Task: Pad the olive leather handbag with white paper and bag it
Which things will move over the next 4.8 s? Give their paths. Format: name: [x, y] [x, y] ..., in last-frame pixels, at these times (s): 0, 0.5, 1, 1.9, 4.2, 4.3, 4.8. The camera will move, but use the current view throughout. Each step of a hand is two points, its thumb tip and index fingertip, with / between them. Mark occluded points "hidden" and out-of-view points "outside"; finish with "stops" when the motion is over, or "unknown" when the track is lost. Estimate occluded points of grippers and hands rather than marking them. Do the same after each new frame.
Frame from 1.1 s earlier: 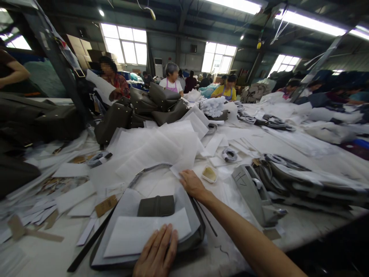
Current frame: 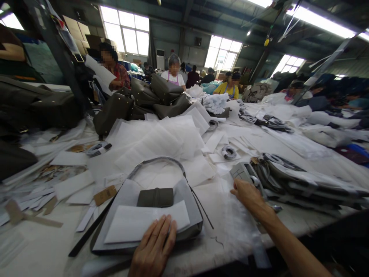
olive leather handbag with white padding: [151, 215] [150, 214] [151, 216] [150, 216] [131, 211] [128, 211] [135, 211]
translucent wrapping strip: [238, 206] [245, 211] [200, 235] [186, 241] hidden hidden hidden
left hand: [166, 244]/[176, 224] [168, 243]/[177, 224] [169, 243]/[177, 225] [168, 244]/[178, 225] [137, 249]/[147, 233] [135, 236]/[139, 222] unknown
right hand: [233, 189]/[234, 189] [241, 190]/[241, 196] [196, 221]/[202, 223] [187, 235]/[175, 231] unknown

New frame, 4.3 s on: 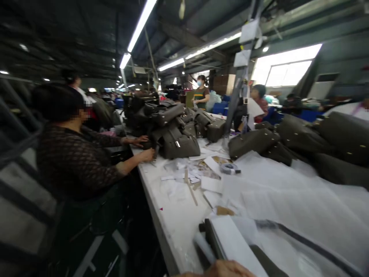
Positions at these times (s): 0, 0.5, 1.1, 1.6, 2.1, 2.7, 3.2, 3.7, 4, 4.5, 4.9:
olive leather handbag with white padding: [245, 252] [259, 268] outside outside outside outside outside outside outside outside outside

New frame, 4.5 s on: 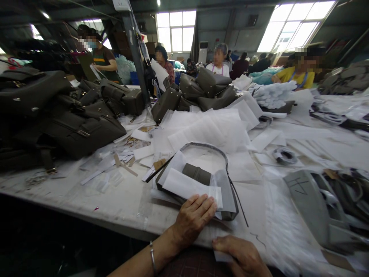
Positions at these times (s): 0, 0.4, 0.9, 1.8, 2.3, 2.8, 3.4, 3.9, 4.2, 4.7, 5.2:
translucent wrapping strip: [221, 245] [215, 196] [212, 190] [217, 202] [216, 196] [216, 195] [218, 193] [217, 193] [216, 195] [213, 196] [217, 200]
left hand: [210, 215]/[217, 206] [211, 215]/[215, 206] [214, 212]/[213, 198] [217, 219]/[217, 203] [218, 219]/[219, 203] [215, 213]/[221, 203] [215, 211]/[221, 203] stops
right hand: [224, 256]/[215, 251] [215, 198]/[212, 202] [212, 188]/[214, 196] [211, 189]/[213, 192] [227, 179]/[229, 183] outside [367, 220]/[366, 226] outside unknown

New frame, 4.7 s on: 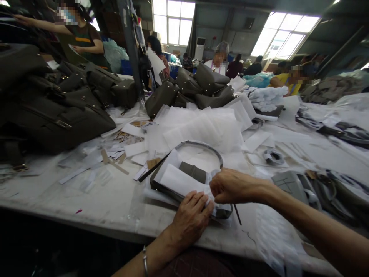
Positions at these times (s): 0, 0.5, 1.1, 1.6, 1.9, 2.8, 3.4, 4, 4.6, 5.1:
olive leather handbag with white padding: [189, 183] [187, 183] [189, 183] [189, 184] [191, 185] [191, 189] [191, 190] [190, 191] hidden hidden
translucent wrapping strip: [210, 197] [213, 201] [212, 199] [210, 191] [210, 192] [216, 192] [216, 193] [215, 194] hidden hidden
left hand: [210, 215]/[215, 204] [209, 214]/[214, 203] [209, 212]/[214, 202] [207, 213]/[207, 205] [189, 193]/[186, 180] [174, 198]/[173, 198] [168, 215]/[175, 199] [170, 210]/[174, 201] unknown

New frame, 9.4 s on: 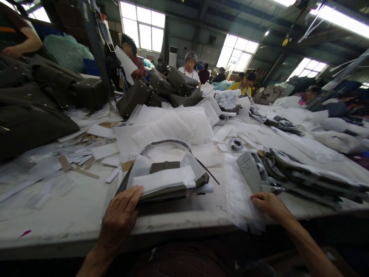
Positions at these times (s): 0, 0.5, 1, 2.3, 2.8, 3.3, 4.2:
olive leather handbag with white padding: [165, 179] [166, 179] [154, 164] [148, 158] [166, 185] [172, 174] [177, 171]
translucent wrapping strip: [190, 179] [189, 178] [162, 160] [148, 158] [186, 185] [185, 170] [191, 170]
translucent wrapping strip: [254, 209] [247, 201] [150, 220] [152, 218] [149, 220] [145, 222] [147, 234]
left hand: [135, 202]/[143, 188] [130, 203]/[141, 188] [124, 195]/[121, 182] [120, 194]/[113, 183] [128, 206]/[141, 192] [130, 195]/[139, 177] [142, 186]/[147, 172]
right hand: [254, 200]/[251, 201] [247, 193]/[247, 194] [153, 228]/[145, 226] [165, 162]/[162, 162] [194, 160]/[194, 157] [188, 209]/[183, 207] [153, 226]/[138, 233]

